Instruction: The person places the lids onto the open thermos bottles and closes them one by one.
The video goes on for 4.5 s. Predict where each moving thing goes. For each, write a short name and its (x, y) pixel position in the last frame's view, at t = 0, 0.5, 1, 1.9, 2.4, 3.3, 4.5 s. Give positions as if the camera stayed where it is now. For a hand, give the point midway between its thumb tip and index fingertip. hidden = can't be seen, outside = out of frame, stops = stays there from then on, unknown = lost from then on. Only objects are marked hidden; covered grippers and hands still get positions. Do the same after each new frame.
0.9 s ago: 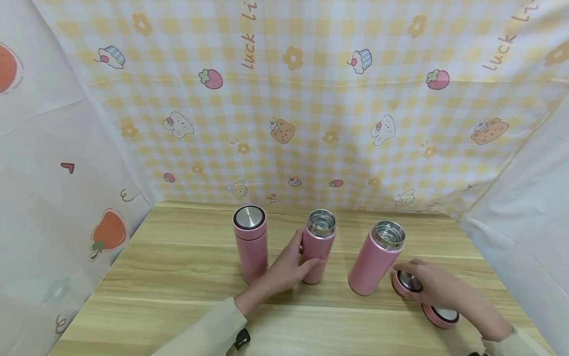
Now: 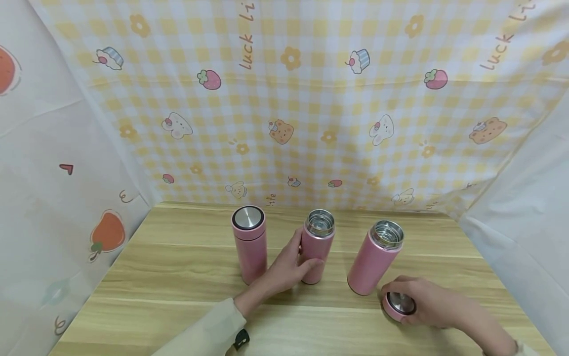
pink thermos lid with steel top: (399, 306) (392, 315) (373, 321) (349, 316) (344, 313) (347, 302) (358, 273)
right hand: (390, 312) (382, 325) (364, 332) (341, 327) (335, 323) (339, 313) (346, 280)

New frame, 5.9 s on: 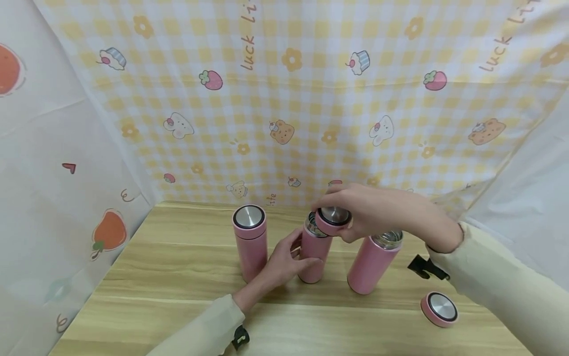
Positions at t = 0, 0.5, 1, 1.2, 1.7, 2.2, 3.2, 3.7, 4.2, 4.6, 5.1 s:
pink thermos lid with steel top: (333, 218) (325, 217) (321, 220) stops
right hand: (326, 223) (318, 222) (310, 224) (309, 224) (308, 223) (308, 225) (313, 224) stops

